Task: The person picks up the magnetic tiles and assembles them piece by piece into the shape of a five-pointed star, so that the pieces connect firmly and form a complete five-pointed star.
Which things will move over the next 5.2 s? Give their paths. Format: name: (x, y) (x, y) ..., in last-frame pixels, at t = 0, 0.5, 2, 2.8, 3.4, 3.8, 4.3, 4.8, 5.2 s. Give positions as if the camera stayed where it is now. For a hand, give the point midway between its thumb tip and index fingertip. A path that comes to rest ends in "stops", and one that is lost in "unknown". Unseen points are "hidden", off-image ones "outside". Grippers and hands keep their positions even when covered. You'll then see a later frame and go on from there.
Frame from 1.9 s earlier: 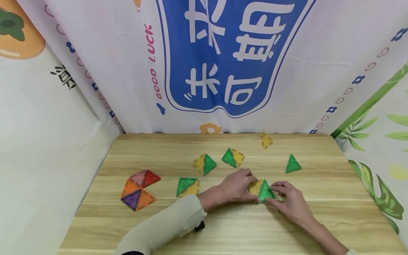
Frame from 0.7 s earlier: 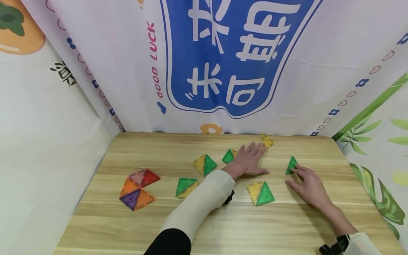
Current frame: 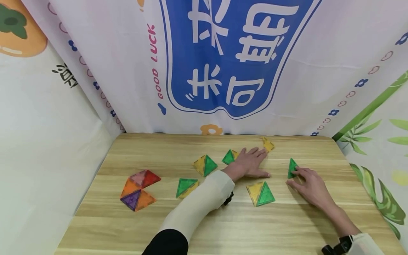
yellow triangle tile: (268, 145) (267, 155) (268, 166) (269, 170) (266, 166) (263, 164) stops
green triangle tile: (293, 169) (297, 174) (297, 174) (297, 173) (291, 174) (280, 170) (273, 166) stops
left hand: (263, 162) (261, 172) (261, 168) (260, 170) (258, 167) (257, 165) stops
right hand: (283, 176) (287, 180) (288, 180) (289, 180) (283, 179) (273, 175) (265, 170) stops

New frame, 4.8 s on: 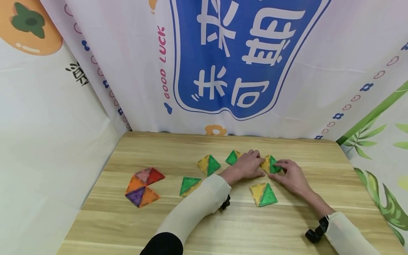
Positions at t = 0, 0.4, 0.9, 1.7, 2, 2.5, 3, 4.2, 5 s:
red, pink, orange and purple tile assembly: (143, 187) (143, 187) (143, 187) (143, 187) (142, 190) (143, 188) (144, 189) (171, 224) (210, 226)
left hand: (259, 166) (257, 165) (234, 160) (175, 162) (158, 168) (151, 173) (152, 177) (170, 206) (201, 210)
right hand: (266, 170) (266, 170) (255, 170) (196, 206) (176, 218) (153, 219) (148, 220) (186, 248) (224, 235)

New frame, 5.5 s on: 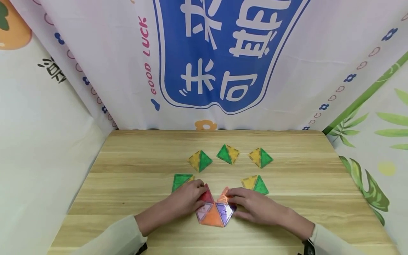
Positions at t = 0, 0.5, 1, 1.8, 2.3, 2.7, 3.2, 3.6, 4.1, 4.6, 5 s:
red, pink, orange and purple tile assembly: (215, 207) (216, 201) (217, 202) (219, 200) stops
left hand: (201, 196) (203, 193) (204, 193) (206, 194) (205, 195) (205, 193) (204, 192) (205, 194) (206, 195) (207, 193) (209, 193)
right hand: (224, 208) (222, 198) (220, 197) (220, 197) (221, 198) (223, 195) (225, 195) (222, 196) (220, 194) (220, 192) (217, 195)

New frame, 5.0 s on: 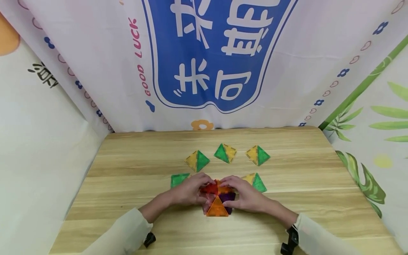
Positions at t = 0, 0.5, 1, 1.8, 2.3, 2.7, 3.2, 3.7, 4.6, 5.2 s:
green and yellow tile pair: (179, 180) (179, 180) (181, 184) (182, 182) (182, 181) (185, 180) (200, 174) (207, 176) (207, 181) (208, 183)
left hand: (207, 193) (198, 186) (174, 178) (174, 181) (176, 182) (178, 177) (191, 173) (196, 176) (194, 182) (203, 181)
right hand: (215, 195) (209, 185) (189, 183) (183, 183) (182, 179) (186, 177) (200, 171) (206, 170) (205, 173) (214, 195)

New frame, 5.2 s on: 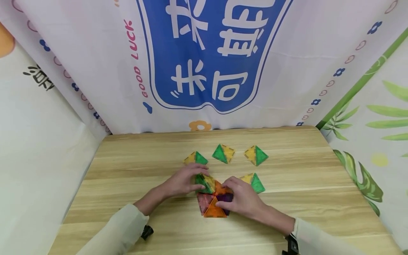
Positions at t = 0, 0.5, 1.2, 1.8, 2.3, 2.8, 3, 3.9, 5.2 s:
green and yellow tile pair: (206, 183) (203, 186) (194, 195) stops
green and yellow tile pair: (196, 159) (196, 159) (196, 159) (195, 162) (196, 162) (196, 163) (197, 165) (207, 173) (204, 178)
left hand: (201, 182) (198, 185) (187, 189) (182, 162) (184, 162) (185, 163) (187, 163) (197, 173) (201, 175)
right hand: (213, 196) (214, 200) (208, 187) (195, 162) (194, 162) (194, 164) (196, 165) (208, 171) (209, 197)

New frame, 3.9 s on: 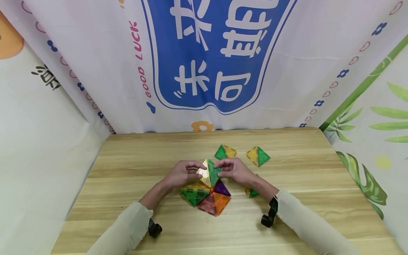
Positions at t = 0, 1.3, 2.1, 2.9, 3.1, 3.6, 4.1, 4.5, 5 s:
green and yellow tile pair: (194, 195) (195, 196) (199, 202) (205, 205) stops
green and yellow tile pair: (209, 173) (206, 178) (196, 183) (196, 187) stops
green and yellow tile pair: (226, 152) (226, 152) (226, 152) (224, 154) (224, 154) (217, 154) (215, 155) (214, 157) (212, 158)
left hand: (199, 172) (203, 175) (191, 181) (198, 162) (201, 156) (204, 156) (203, 156) stops
right hand: (210, 171) (211, 197) (209, 187) (222, 157) (222, 154) (214, 156) stops

